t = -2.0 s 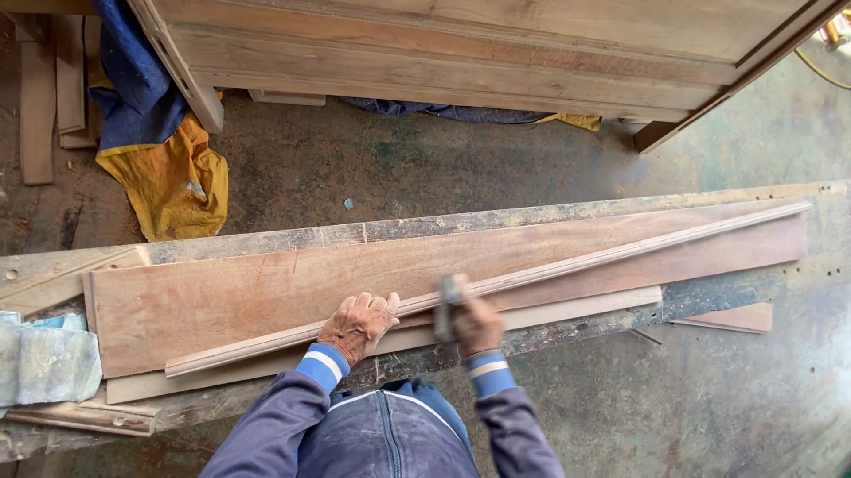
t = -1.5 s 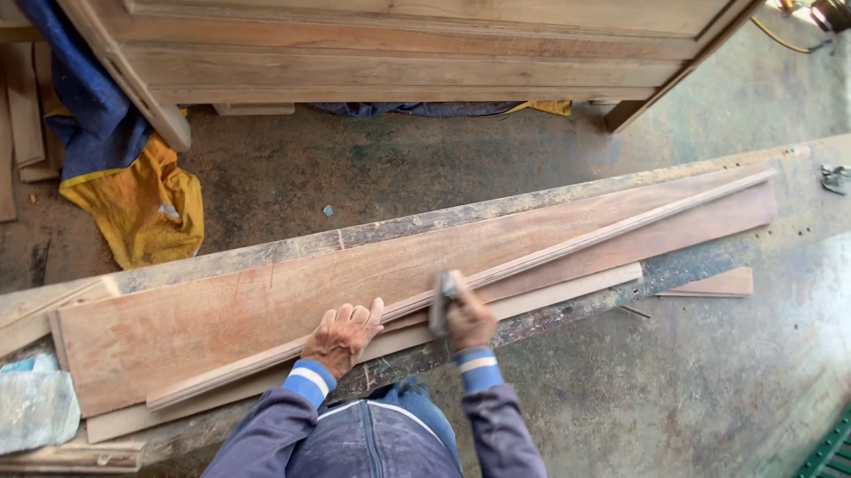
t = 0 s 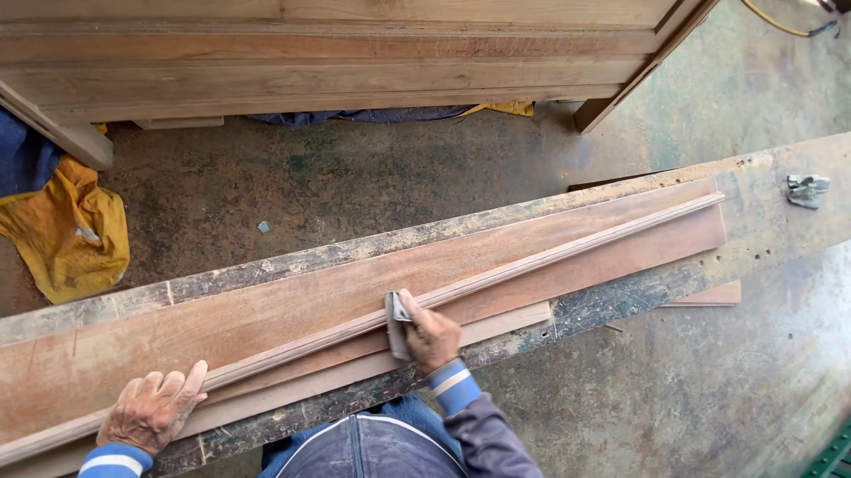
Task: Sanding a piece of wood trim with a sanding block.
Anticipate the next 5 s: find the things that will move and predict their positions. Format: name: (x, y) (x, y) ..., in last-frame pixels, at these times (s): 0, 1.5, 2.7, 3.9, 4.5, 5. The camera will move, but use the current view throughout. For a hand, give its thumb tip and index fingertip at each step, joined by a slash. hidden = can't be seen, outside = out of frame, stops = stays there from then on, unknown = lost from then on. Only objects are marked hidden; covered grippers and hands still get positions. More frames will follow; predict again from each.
long grooved wood trim strip: (372, 321) (303, 351) (294, 350) (310, 337) (317, 335) (333, 356)
gray sandpaper sanding block: (398, 324) (253, 375) (264, 371) (340, 337) (503, 305) (516, 343)
left hand: (202, 397)/(208, 359) (177, 405)/(163, 370) (174, 404)/(164, 371) (179, 396)/(169, 359) (178, 398)/(172, 366) (332, 378)/(318, 344)
right hand: (422, 307)/(419, 289) (241, 371)/(247, 359) (260, 364)/(270, 355) (331, 338)/(339, 330) (493, 297)/(502, 292) (520, 333)/(524, 328)

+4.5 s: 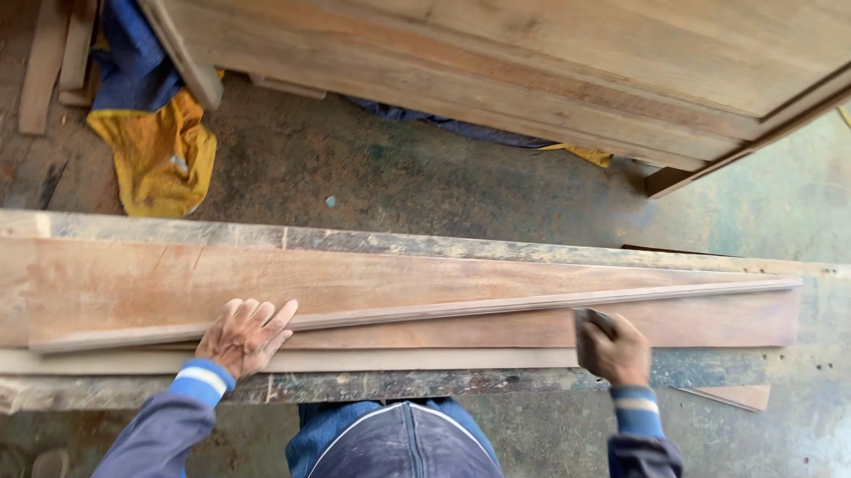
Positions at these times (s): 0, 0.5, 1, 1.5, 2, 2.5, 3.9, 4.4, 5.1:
long grooved wood trim strip: (419, 312) (426, 335) (424, 348) (441, 333) (448, 333) (432, 333) (439, 329) (454, 327) (478, 324)
gray sandpaper sanding block: (590, 335) (595, 374) (558, 363) (488, 346) (499, 340) (529, 344) (506, 329) (505, 337) (637, 324)
left hand: (289, 332)/(295, 302) (419, 356)/(417, 321) (420, 354)/(441, 333) (424, 344)/(436, 318) (424, 343)/(436, 317) (418, 342)/(430, 317) (413, 341)/(421, 312) (407, 338)/(417, 310) (388, 339)/(398, 310)
right hand: (583, 325)/(592, 322) (603, 366)/(606, 363) (567, 344)/(567, 331) (494, 332)/(497, 326) (513, 326)/(512, 320) (533, 328)/(532, 322) (506, 325)/(520, 323) (528, 335)/(533, 330) (644, 320)/(642, 317)

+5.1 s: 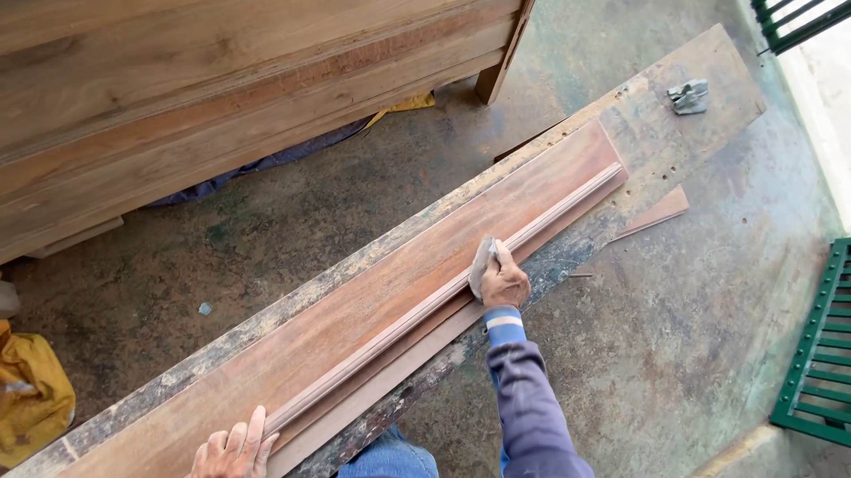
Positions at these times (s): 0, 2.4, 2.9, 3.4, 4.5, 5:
long grooved wood trim strip: (359, 358) hidden hidden hidden outside (146, 445)
gray sandpaper sanding block: (483, 266) (505, 253) (522, 247) (466, 290) (409, 359) (474, 294)
right hand: (484, 259)/(484, 256) (516, 229)/(517, 226) (533, 221)/(532, 231) (473, 279)/(470, 277) (413, 330)/(411, 316) unknown

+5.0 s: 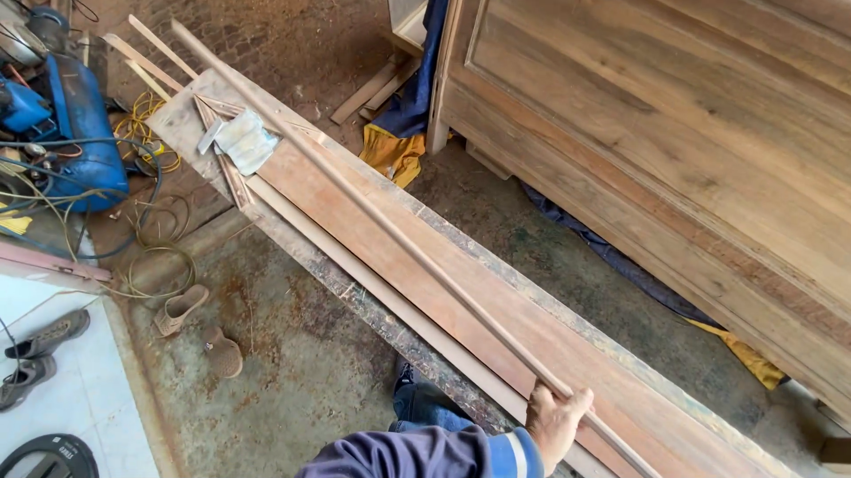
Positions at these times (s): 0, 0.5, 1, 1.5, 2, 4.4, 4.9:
long grooved wood trim strip: (459, 295) (511, 372) (536, 381) (557, 409) (564, 431) hidden hidden
left hand: (583, 385)/(574, 390) (537, 398)/(550, 361) (541, 400)/(561, 380) (540, 408)/(559, 388) (528, 411)/(543, 393) unknown

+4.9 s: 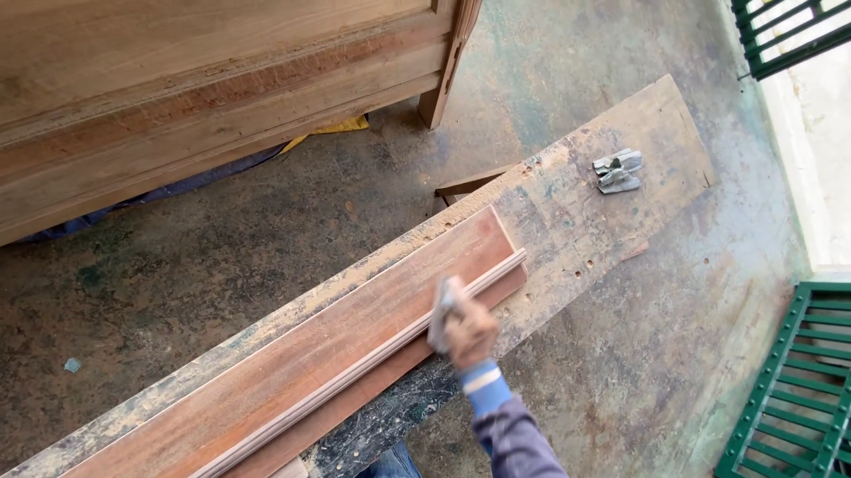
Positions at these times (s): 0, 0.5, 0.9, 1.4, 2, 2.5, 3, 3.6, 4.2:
long grooved wood trim strip: hidden hidden (365, 352) (383, 343) stops
gray sandpaper sanding block: (444, 315) (481, 281) (497, 299) (471, 302) (471, 298) (537, 269) (463, 306) (437, 322) (498, 283)
right hand: (463, 287)/(463, 284) (489, 265)/(497, 252) (506, 278)/(506, 279) (479, 282)/(478, 288) (480, 280)/(482, 289) (554, 256)/(553, 261) (477, 281)/(481, 282) (459, 288)/(463, 295) (514, 262)/(518, 263)

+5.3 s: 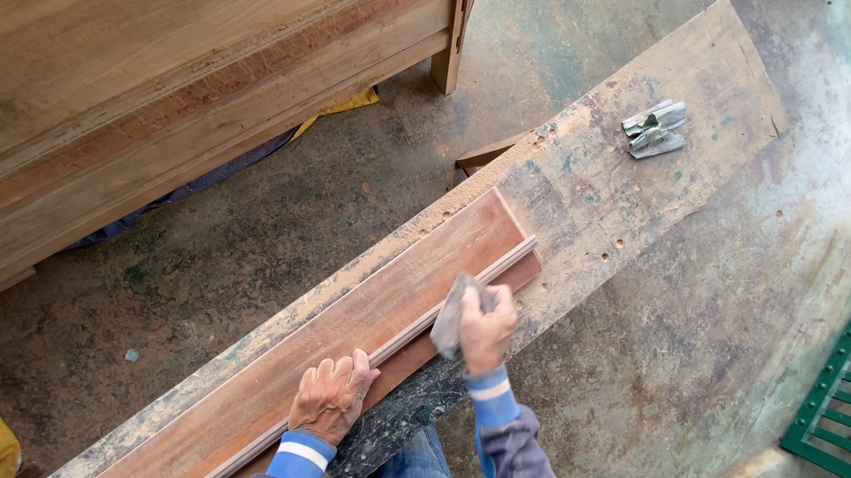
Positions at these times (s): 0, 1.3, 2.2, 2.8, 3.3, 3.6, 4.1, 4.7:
gray sandpaper sanding block: (456, 315) (510, 279) (509, 272) (503, 279) (562, 255) (518, 271) (504, 276) (509, 267)
right hand: (467, 290)/(472, 299) (532, 255)/(537, 259) (533, 245)/(540, 252) (531, 249)/(536, 254) (580, 230)/(588, 226) (538, 244)/(550, 243) (532, 247)/(539, 250) (536, 243)/(539, 246)

